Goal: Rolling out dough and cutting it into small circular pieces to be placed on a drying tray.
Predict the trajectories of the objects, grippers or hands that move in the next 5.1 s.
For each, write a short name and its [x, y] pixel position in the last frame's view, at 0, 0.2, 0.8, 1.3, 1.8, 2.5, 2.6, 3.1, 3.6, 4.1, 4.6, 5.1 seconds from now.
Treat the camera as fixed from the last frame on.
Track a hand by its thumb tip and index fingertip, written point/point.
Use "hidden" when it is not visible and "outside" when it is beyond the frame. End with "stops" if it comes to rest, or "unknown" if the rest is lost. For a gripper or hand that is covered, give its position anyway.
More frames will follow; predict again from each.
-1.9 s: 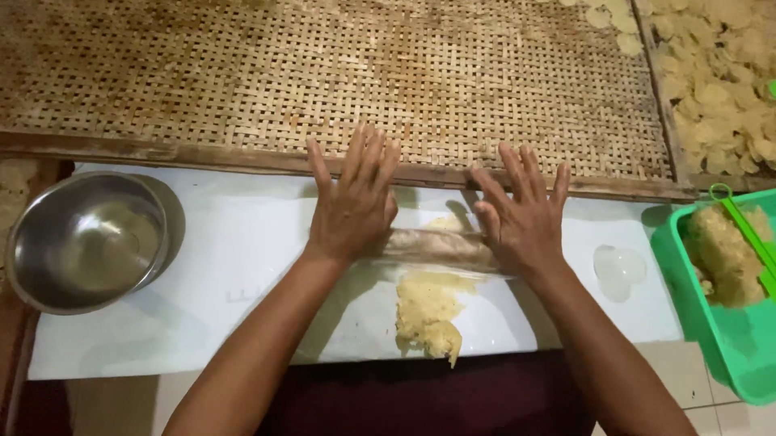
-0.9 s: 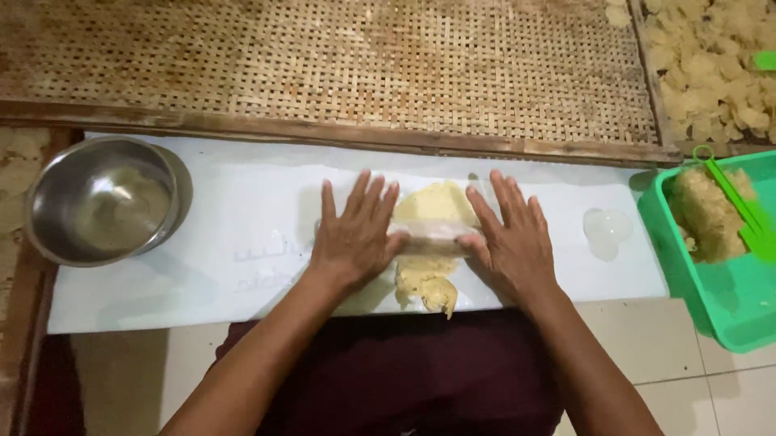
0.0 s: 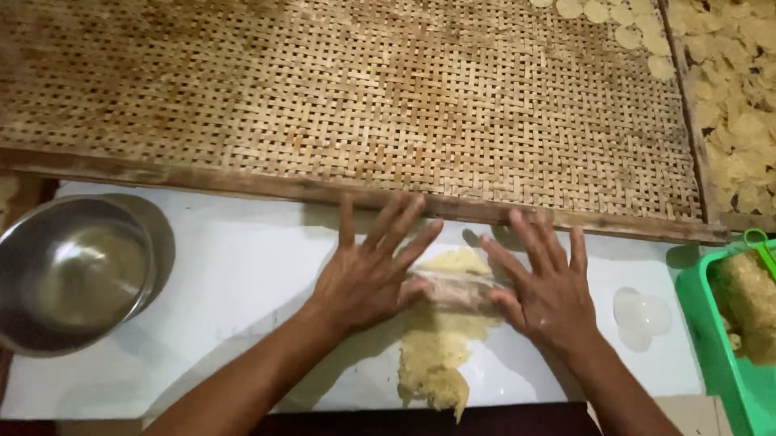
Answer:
plastic-wrapped wooden rolling pin: [456, 293] [454, 261] [443, 319] [444, 331] [452, 229] [442, 296] [445, 309] [444, 278] [440, 286] [402, 275] [254, 300] [248, 297]
small translucent plastic cutter cup: [649, 315] [649, 315] [649, 315] [649, 315] [649, 315] [649, 315] [649, 315] [649, 315] [649, 315] [649, 315] [614, 312] [439, 261]
left hand: [435, 291]/[437, 221] [427, 220]/[429, 160] [411, 318]/[396, 263] [407, 337]/[395, 281] [418, 171]/[418, 122] [416, 312]/[401, 256] [403, 326]/[405, 274] [423, 276]/[414, 217] [410, 300]/[402, 249] [358, 305]/[359, 262] [236, 351]/[210, 308] [296, 319]/[266, 251]
right hand: [491, 295]/[487, 238] [494, 236]/[491, 186] [492, 331]/[499, 275] [481, 349]/[502, 293] [487, 184]/[486, 141] [473, 318]/[490, 254] [473, 336]/[486, 280] [482, 268]/[479, 228] [466, 298]/[473, 245] [566, 296]/[574, 257] [604, 336]/[606, 295] [446, 281]/[431, 239]

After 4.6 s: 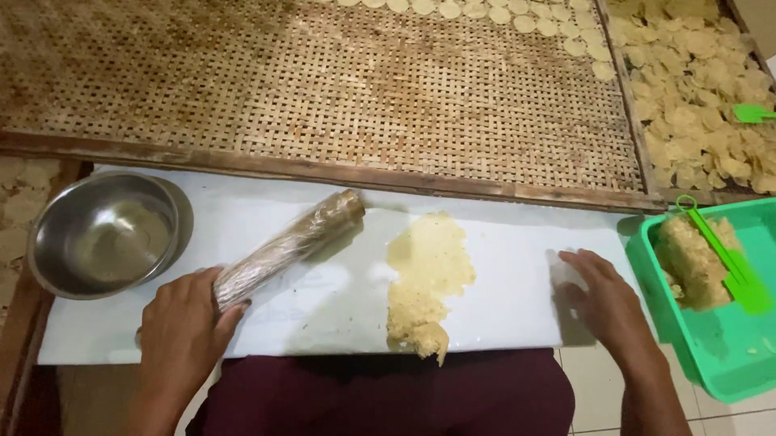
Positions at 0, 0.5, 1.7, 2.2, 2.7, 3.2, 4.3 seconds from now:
small translucent plastic cutter cup: [572, 271] [425, 230] [430, 228] [427, 224] [480, 229] [458, 242] [460, 246]
left hand: [241, 312]/[218, 275] [296, 278]/[270, 216] [342, 223]/[324, 177] [346, 223]/[332, 180] [342, 231]/[327, 186] [344, 231]/[330, 188] [349, 236]/[335, 192]
right hand: [565, 291]/[565, 257] [427, 245]/[413, 209] [432, 237]/[417, 213] [431, 237]/[413, 210] [477, 243]/[467, 209] [462, 257]/[447, 225] [465, 261]/[445, 231]

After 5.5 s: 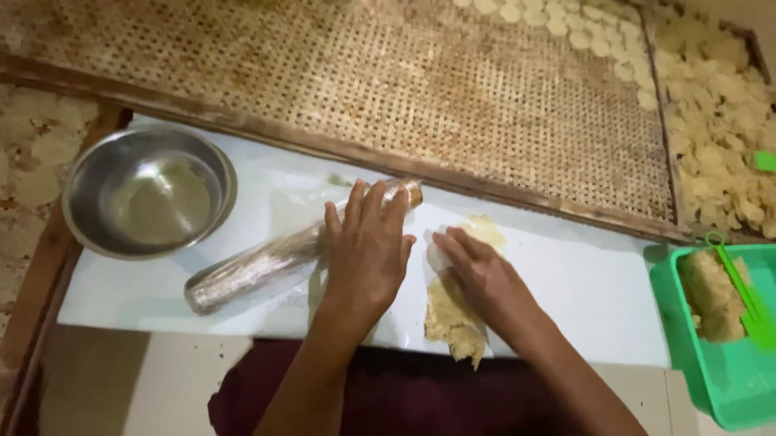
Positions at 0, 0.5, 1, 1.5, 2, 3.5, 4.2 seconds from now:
small translucent plastic cutter cup: [440, 254] [443, 249] [530, 258] [472, 277] [468, 275] [585, 266] [585, 266]
right hand: [450, 272]/[435, 237] [452, 268]/[438, 235] [536, 279]/[537, 240] [481, 293]/[471, 258] [477, 293]/[467, 260] [519, 232]/[504, 222] [495, 237]/[498, 236]

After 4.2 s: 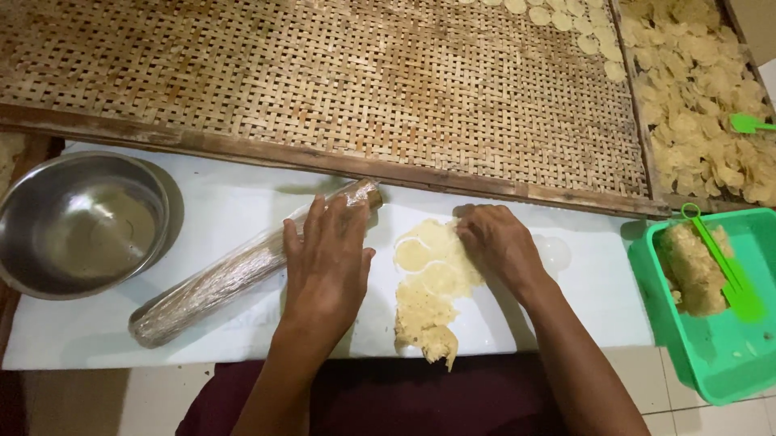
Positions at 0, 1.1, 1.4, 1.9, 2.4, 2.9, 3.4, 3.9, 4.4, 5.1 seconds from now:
clump of yellow dough scraps: hidden [465, 228] [505, 219] [429, 230] [401, 222] [433, 215] [492, 301] stops
right hand: [462, 232]/[465, 231] [475, 238]/[472, 227] [515, 230]/[520, 226] [445, 237]/[436, 231] [415, 230]/[415, 233] [437, 228]/[436, 207] [514, 314]/[501, 299] [529, 291]/[511, 276] [451, 266]/[432, 259] [465, 259]/[459, 250]

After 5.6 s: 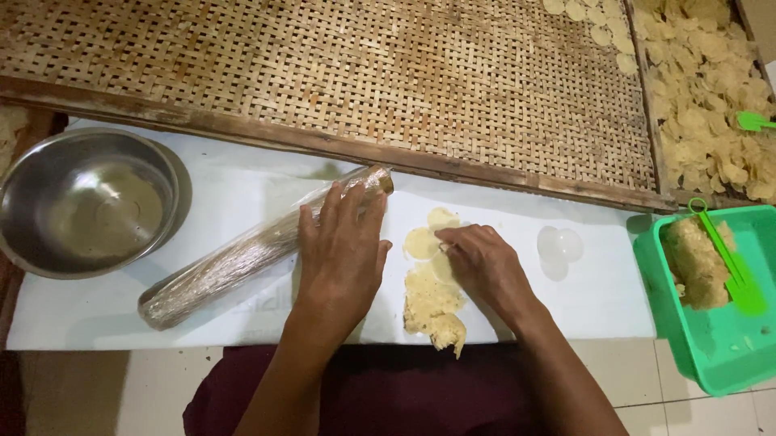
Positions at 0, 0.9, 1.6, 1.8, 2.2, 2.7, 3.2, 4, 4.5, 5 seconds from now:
small translucent plastic cutter cup: [564, 246] [564, 246] [564, 246] [564, 246] [472, 253] [445, 266] [446, 265] [553, 263] hidden hidden
small yellow dough scrap: [488, 243] [529, 247] [513, 259] stops
right hand: [454, 252]/[442, 243] [546, 260]/[531, 238] [541, 271]/[536, 261] [556, 256]/[554, 228] [477, 284]/[471, 241] [453, 285]/[434, 250] [454, 283]/[442, 250] [543, 272]/[542, 236] [500, 271]/[489, 258] [482, 279]/[483, 275]

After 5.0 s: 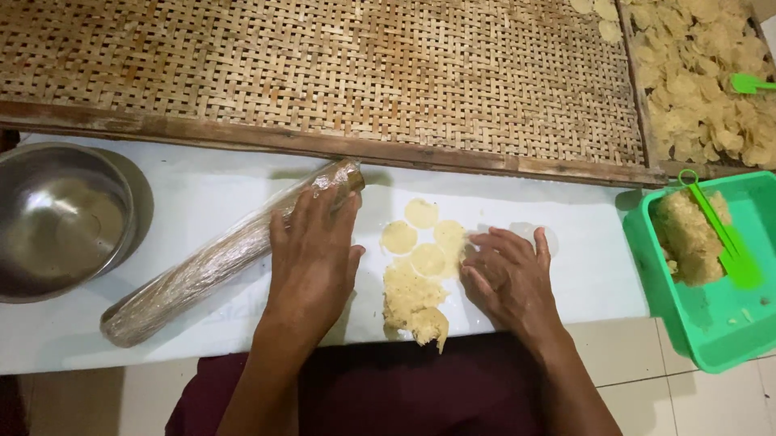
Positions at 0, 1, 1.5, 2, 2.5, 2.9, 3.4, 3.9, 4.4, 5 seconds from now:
right hand: [465, 273]/[466, 269] [495, 285]/[483, 276] [460, 278]/[456, 271] [449, 280]/[450, 274] [443, 277]/[452, 272] [455, 274]/[457, 280] [460, 285]/[452, 260] [452, 307]/[433, 297] [462, 266]/[447, 252] [429, 225]/[425, 221]

